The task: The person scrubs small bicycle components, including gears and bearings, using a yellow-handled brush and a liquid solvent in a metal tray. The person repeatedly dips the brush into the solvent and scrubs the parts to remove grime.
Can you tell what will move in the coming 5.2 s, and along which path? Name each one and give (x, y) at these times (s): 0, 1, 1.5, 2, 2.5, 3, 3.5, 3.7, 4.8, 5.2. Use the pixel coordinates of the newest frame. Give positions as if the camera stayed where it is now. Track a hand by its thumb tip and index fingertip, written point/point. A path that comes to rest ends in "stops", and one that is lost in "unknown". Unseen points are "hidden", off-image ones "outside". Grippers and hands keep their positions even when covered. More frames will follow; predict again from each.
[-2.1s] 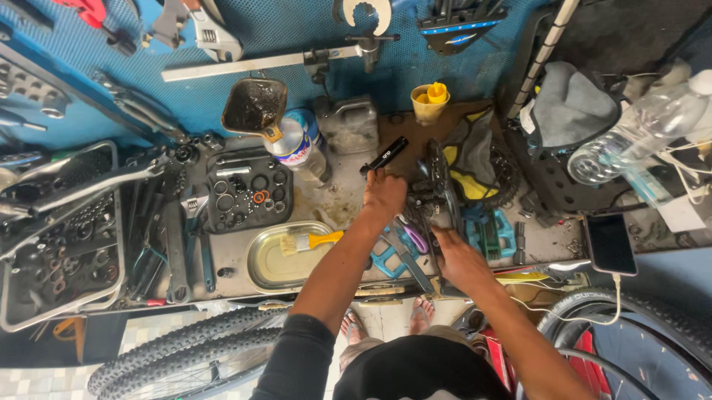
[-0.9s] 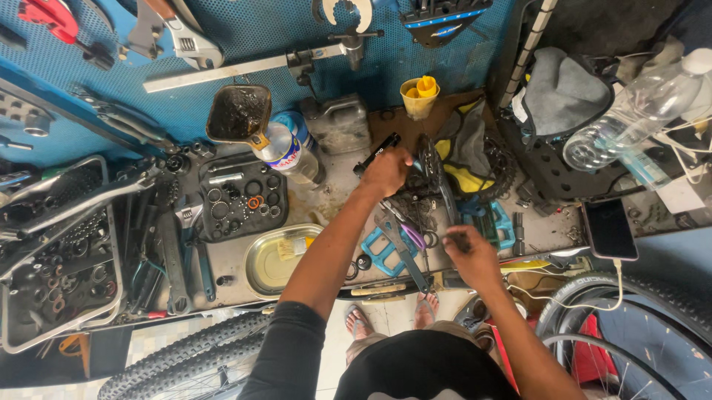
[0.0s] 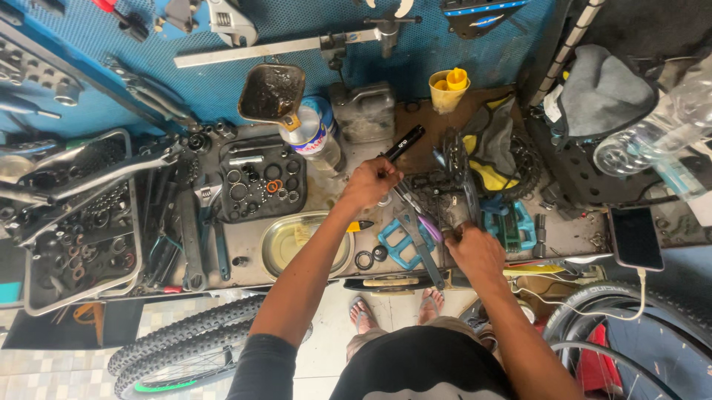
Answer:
black crankset with chainring: (464, 180) (466, 180) (468, 184) (468, 184) (476, 175) (493, 142) (540, 119) (542, 116) (528, 108) (514, 108)
yellow and grey cloth: (491, 144) (491, 144) (491, 144) (491, 144) (491, 144) (491, 144) (491, 171) (493, 127) (488, 104) (488, 104)
blue bicycle pedal: (510, 226) (510, 226) (510, 226) (510, 226) (510, 226) hidden hidden hidden (515, 204) (511, 205)
left hand: (401, 176)/(390, 179) (384, 252)/(384, 235) (314, 234)/(313, 220) (310, 238)/(307, 227) (421, 205)/(423, 194) (439, 197)/(439, 188) (483, 161)/(487, 144) (488, 113)/(473, 114) (435, 145)/(440, 140) (406, 196)/(409, 186)
right hand: (446, 238)/(459, 236) (456, 243)/(459, 234) (343, 242)/(345, 230) (332, 247)/(324, 230) (478, 226)/(499, 202) (510, 196)/(524, 193) (551, 184)/(563, 188) (548, 180)/(560, 183) (516, 150)/(536, 147) (498, 137)/(520, 121)

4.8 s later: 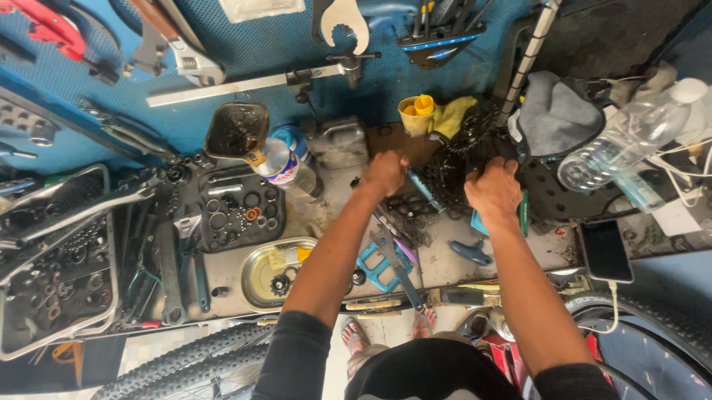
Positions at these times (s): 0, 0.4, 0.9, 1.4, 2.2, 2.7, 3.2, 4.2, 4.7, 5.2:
yellow-handled brush: (299, 254) (299, 254) (299, 254) (299, 254) (299, 254) (299, 254) (299, 254) (297, 263) (268, 277) (280, 272)
blue bicycle pedal: (482, 222) (473, 225) (474, 235) stops
small dark bearing ring: hidden hidden hidden hidden (219, 299) (231, 301) (233, 302) (234, 294) stops
thin metal ring: (290, 275) (290, 275) (290, 275) (290, 275) (273, 276) (267, 287) (265, 290) (258, 299) stops
left hand: (401, 171)/(406, 166) (376, 221)/(378, 211) (285, 302)/(284, 290) (242, 313)/(230, 296) (224, 311)/(210, 298) (238, 313)/(222, 295) (237, 309)/(231, 292) (241, 308)/(243, 295) (238, 296)/(238, 291) (231, 295)/(234, 291)
right hand: (474, 173)/(492, 170) (456, 163)/(474, 147) (398, 166)/(408, 160) (277, 293)/(281, 284) (246, 289)/(254, 280) (251, 296)/(255, 292) (247, 295)/(251, 293) (307, 275)/(314, 250) (251, 292)/(264, 274) (256, 277)/(265, 276)

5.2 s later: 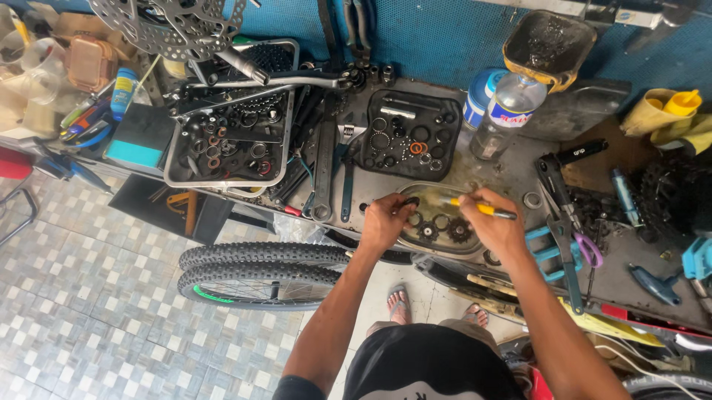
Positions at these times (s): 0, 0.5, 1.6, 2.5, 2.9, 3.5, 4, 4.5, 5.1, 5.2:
yellow-handled brush: (474, 206) (482, 217) (495, 211) (502, 218) (490, 219) (496, 219) (506, 219) (499, 216) (518, 220) (521, 221)
small dark bearing ring: (412, 202) (415, 204) (417, 207) (426, 206) (426, 205) (427, 203) (427, 201) (429, 205) stops
left hand: (410, 207)/(410, 205) (417, 205)/(415, 203) (425, 212)/(420, 206) (436, 211)/(425, 202) (431, 215)/(424, 206) (428, 210)/(428, 197) (432, 210)/(423, 203) (429, 211)/(429, 200) stops
right hand: (458, 200)/(459, 203) (466, 208)/(469, 209) (473, 205)/(481, 201) (477, 209)/(482, 208) (464, 206)/(464, 208) (463, 213)/(466, 212) (480, 212)/(486, 211) (466, 209)/(465, 205) (487, 210)/(492, 209) (490, 213)/(494, 210)

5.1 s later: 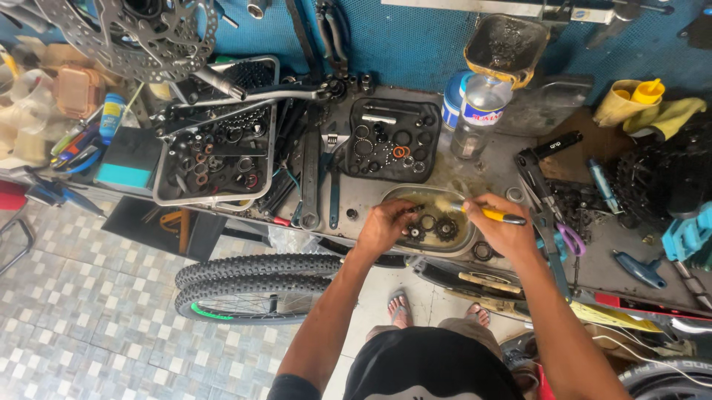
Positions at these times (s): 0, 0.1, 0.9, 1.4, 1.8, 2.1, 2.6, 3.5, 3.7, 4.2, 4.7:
yellow-handled brush: (481, 212) (482, 213) (505, 228) (501, 221) (473, 215) (473, 214) (462, 212) (460, 220) (463, 224) (472, 212) (479, 215)
small dark bearing ring: (414, 210) (414, 207) (420, 158) hidden hidden hidden hidden hidden hidden hidden hidden
small dark bearing ring: hidden hidden (405, 212) (405, 212) (404, 220) (411, 202) hidden hidden hidden hidden (418, 198)
left hand: (413, 214)/(413, 206) (412, 214)/(415, 204) (421, 171)/(421, 166) (417, 190)/(417, 183) (400, 218)/(398, 208) (410, 203)/(408, 194) (414, 200)/(418, 188) (414, 195)/(419, 199) (413, 197)/(419, 202) (417, 194)/(424, 194) (414, 206)/(419, 182)
right hand: (466, 206)/(472, 205) (468, 209)/(473, 206) (491, 226)/(492, 222) (486, 223)/(485, 214) (462, 218)/(469, 208) (461, 207)/(468, 205) (451, 202)/(453, 207) (449, 218)/(448, 210) (451, 221)/(450, 215) (459, 205)/(463, 206) (468, 208)/(474, 207)

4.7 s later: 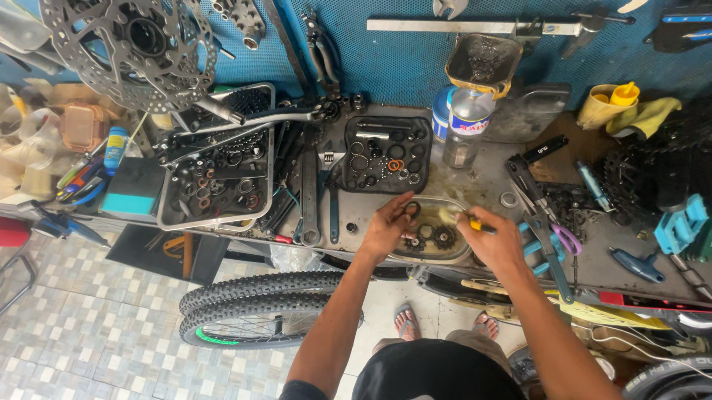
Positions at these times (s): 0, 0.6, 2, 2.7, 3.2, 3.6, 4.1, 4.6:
yellow-handled brush: (469, 222) (457, 212) (456, 231) (441, 224) (459, 221) (461, 227) (456, 227) (464, 224)
left hand: (408, 218)/(411, 194) (405, 213)/(409, 201) (399, 215)/(406, 208) (406, 220)/(405, 204) (406, 210)/(407, 194) (405, 220)/(411, 207) (395, 209)/(401, 205) (396, 211)/(405, 209)
right hand: (458, 216)/(465, 215) (442, 204)/(444, 216) (442, 231)/(438, 218) (426, 223)/(425, 212) (451, 211)/(445, 216) (450, 230)/(454, 220) (442, 227)/(439, 213) (450, 226)/(451, 214)

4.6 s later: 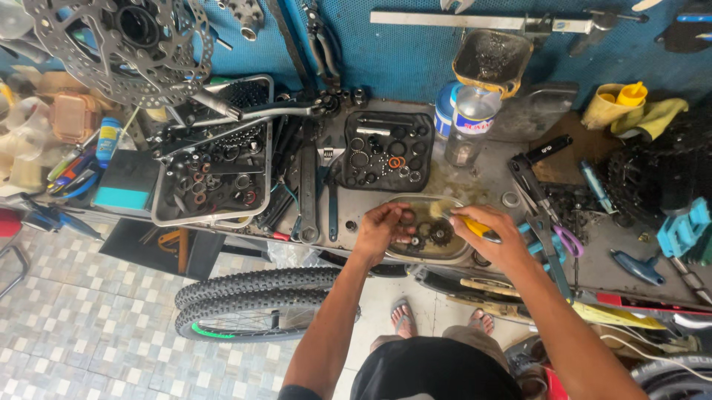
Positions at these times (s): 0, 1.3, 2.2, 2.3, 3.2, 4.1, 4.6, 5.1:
yellow-handled brush: (467, 222) (469, 220) (459, 226) (449, 227) (489, 239) (488, 229) stops
black toothed jockey wheel: (441, 233) (441, 233) (441, 233) (441, 233) (441, 233) (441, 237) (446, 233) (425, 219)
left hand: (399, 207)/(408, 205) (409, 212)/(403, 206) (410, 222)/(408, 207) (412, 221)/(409, 209) (439, 208)/(431, 201) (440, 251)/(440, 222) (441, 246)/(444, 236) (415, 219)/(412, 207)
right hand: (453, 223)/(454, 212) (453, 220)/(457, 213) (442, 225)/(444, 220) (435, 225)/(435, 220) (473, 234)/(476, 224) (475, 230)/(478, 217) (473, 233)/(478, 220) (469, 227)/(469, 226)

